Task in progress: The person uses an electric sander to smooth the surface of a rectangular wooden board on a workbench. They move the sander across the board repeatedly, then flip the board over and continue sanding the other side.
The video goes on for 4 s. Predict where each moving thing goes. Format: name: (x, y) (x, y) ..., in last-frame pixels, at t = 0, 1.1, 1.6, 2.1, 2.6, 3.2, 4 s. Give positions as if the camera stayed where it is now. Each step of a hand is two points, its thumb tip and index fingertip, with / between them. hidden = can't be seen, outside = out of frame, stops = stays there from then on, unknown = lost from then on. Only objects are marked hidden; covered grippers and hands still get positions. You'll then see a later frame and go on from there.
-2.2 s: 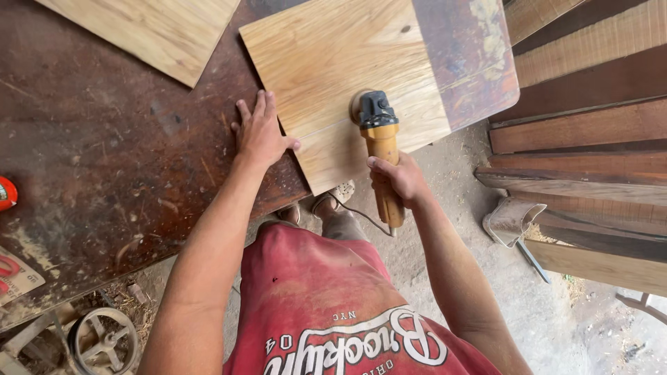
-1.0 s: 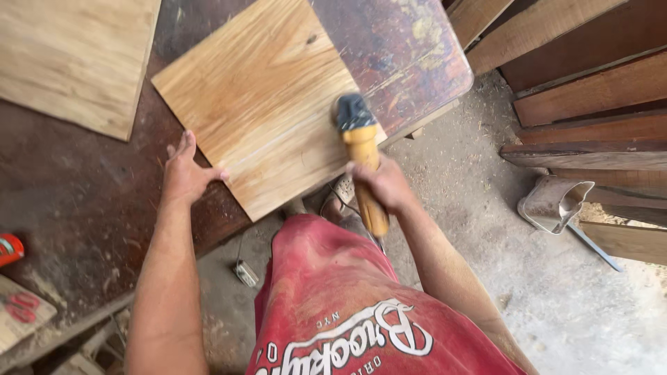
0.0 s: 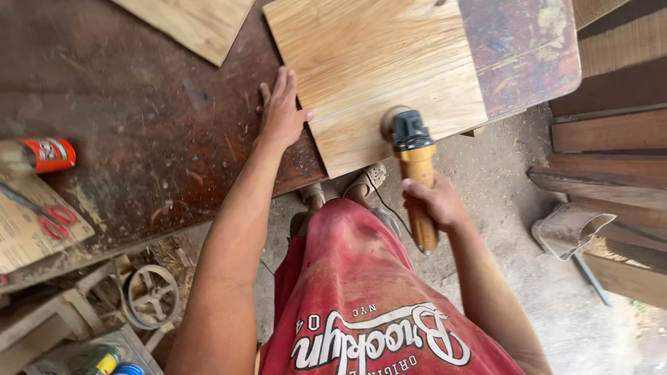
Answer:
yellow and black electric sander: (416, 172) (358, 175) (355, 166) (360, 193) (366, 192) (351, 183) (362, 181)
left hand: (316, 115)/(295, 69) (294, 108)/(310, 83) (293, 107)/(310, 82) (319, 117)/(311, 82) (318, 116)/(310, 81) (318, 114)/(310, 80) (270, 241)/(265, 227)
right hand: (404, 185)/(409, 183) (345, 187)/(354, 188) (344, 180)/(354, 180) (352, 208)/(360, 203) (354, 203)/(362, 202) (341, 195)/(351, 195) (354, 197)/(364, 195)

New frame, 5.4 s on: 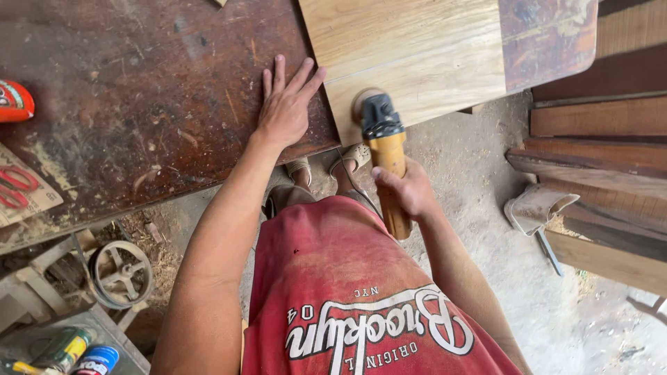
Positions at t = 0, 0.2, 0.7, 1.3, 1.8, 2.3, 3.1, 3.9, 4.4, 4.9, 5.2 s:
yellow and black electric sander: (387, 156) (414, 153) (405, 137) (512, 116) (495, 105) (445, 136) (493, 129) (501, 112) (486, 153) (432, 139) (416, 142)
rectangular wooden board with a dark knot: (404, 42) (404, 42) (404, 42) (415, 11) (425, 11) (428, 7) (439, 9) (436, 17) (426, 6) (419, 15) (421, 17)
left hand: (303, 100)/(322, 69) (306, 107)/(319, 70) (335, 114)/(322, 66) (347, 131)/(326, 65) (348, 136)/(326, 64) (348, 134)/(325, 63) (351, 131)/(328, 60) (350, 134)/(327, 65) (343, 130)/(319, 62) (335, 106)/(325, 62) (332, 97)/(327, 65)
right hand: (376, 173)/(382, 170) (398, 163)/(401, 165) (392, 148)/(395, 150) (495, 119)/(489, 125) (483, 113)/(479, 117) (443, 154)/(442, 143) (484, 140)/(480, 140) (497, 113)/(489, 115) (483, 164)/(481, 158) (423, 159)/(424, 153) (409, 157)/(410, 153)

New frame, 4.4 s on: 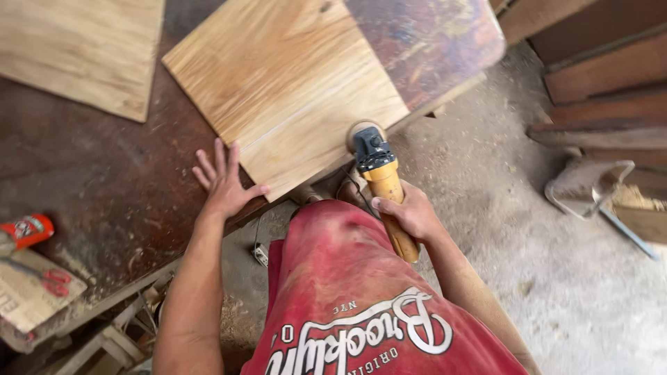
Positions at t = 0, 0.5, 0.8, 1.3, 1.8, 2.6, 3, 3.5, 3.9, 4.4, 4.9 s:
yellow and black electric sander: (384, 186) (331, 187) (321, 192) (347, 187) (369, 139) (369, 142) (299, 183) (339, 155) (302, 177) (321, 165) (312, 158)
rectangular wooden board with a dark knot: (288, 81) (282, 91) (278, 95) (279, 105) (279, 104) (282, 113) stops
left hand: (270, 192)/(232, 144) (252, 176)/(234, 144) (240, 173)/(233, 146) (263, 185)/(242, 154) (282, 205)/(270, 199) (269, 235)/(268, 235) (286, 233)/(285, 227) (286, 228)/(281, 225) (293, 221)/(295, 218) (303, 212)/(290, 208) (301, 211)/(289, 208)
right hand: (378, 200)/(385, 191) (324, 208)/(332, 199) (315, 208)/(323, 201) (340, 199)/(346, 199) (361, 152)/(369, 154) (364, 158)/(369, 152) (298, 200)/(307, 188) (332, 169)/(339, 165) (301, 194)/(312, 185) (316, 182)/(326, 175) (305, 174)/(316, 169)

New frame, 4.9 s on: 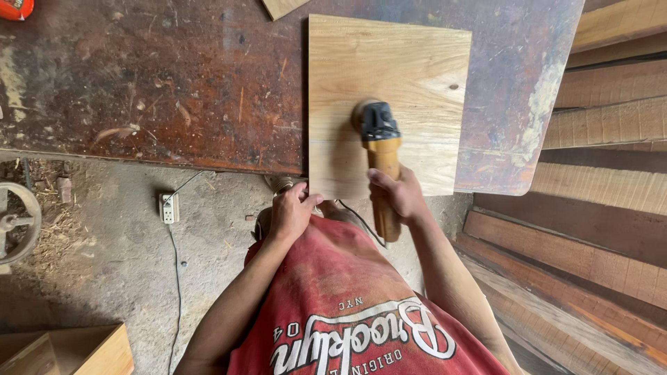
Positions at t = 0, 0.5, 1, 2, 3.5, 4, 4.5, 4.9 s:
yellow and black electric sander: (382, 162) (451, 165) (348, 169) (459, 151) (402, 164) (366, 155) (423, 160) (464, 163)
left hand: (323, 194)/(307, 183) (320, 190)/(315, 185) (310, 191)/(300, 189) (316, 201)/(303, 151) (316, 203)/(298, 157) (316, 201)/(300, 158) (317, 201)/(303, 158) (317, 199)/(302, 152)
right hand: (370, 171)/(374, 173) (442, 170)/(437, 173) (343, 187)/(347, 180) (450, 150)/(442, 155) (395, 170)/(394, 174) (355, 163)/(360, 167) (415, 164)/(414, 171) (456, 163)/(450, 168)

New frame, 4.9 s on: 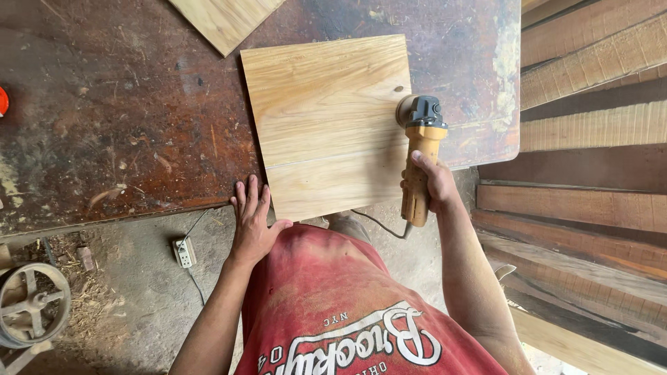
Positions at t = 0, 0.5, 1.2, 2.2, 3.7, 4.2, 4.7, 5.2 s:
yellow and black electric sander: (422, 153) (381, 163) (385, 183) (390, 180) (424, 151) (368, 152) (416, 148) (414, 150)
rectangular wooden board with a dark knot: (331, 130) (327, 124) (332, 116) (336, 113) (326, 117) (332, 121) (329, 124) (338, 128)
left hand: (292, 223)/(265, 184) (301, 220)/(304, 174) (300, 216)/(302, 170) (302, 217)/(303, 168) (292, 195)/(252, 145) (293, 198)/(254, 148) (295, 198)/(254, 148) (289, 204)/(268, 175)
right hand: (414, 156)/(412, 160) (374, 167)/(373, 174) (378, 191)/(378, 195) (384, 186)/(384, 192) (412, 153)/(410, 160) (360, 158)/(363, 164) (405, 149)/(404, 157) (404, 150)/(401, 156)

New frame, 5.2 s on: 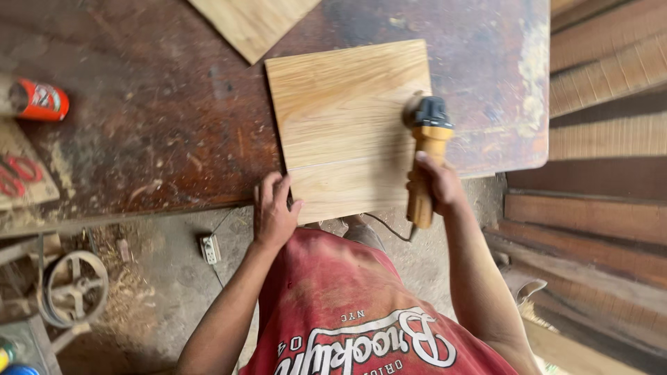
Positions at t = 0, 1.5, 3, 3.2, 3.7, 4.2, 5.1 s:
yellow and black electric sander: (428, 154) (354, 187) (363, 176) (391, 173) (381, 184) (378, 176) (313, 187)
left hand: (305, 206)/(287, 178) (312, 210)/(308, 207) (318, 210)/(311, 205) (318, 211)/(314, 206) (318, 205)/(314, 198) (310, 202)/(308, 195) (301, 220)/(280, 199)
right hand: (418, 154)/(415, 160) (351, 197)/(354, 196) (353, 184)/(360, 187) (382, 177)/(386, 181) (375, 195)/(377, 193) (371, 186)/(374, 187) (313, 205)/(318, 196)

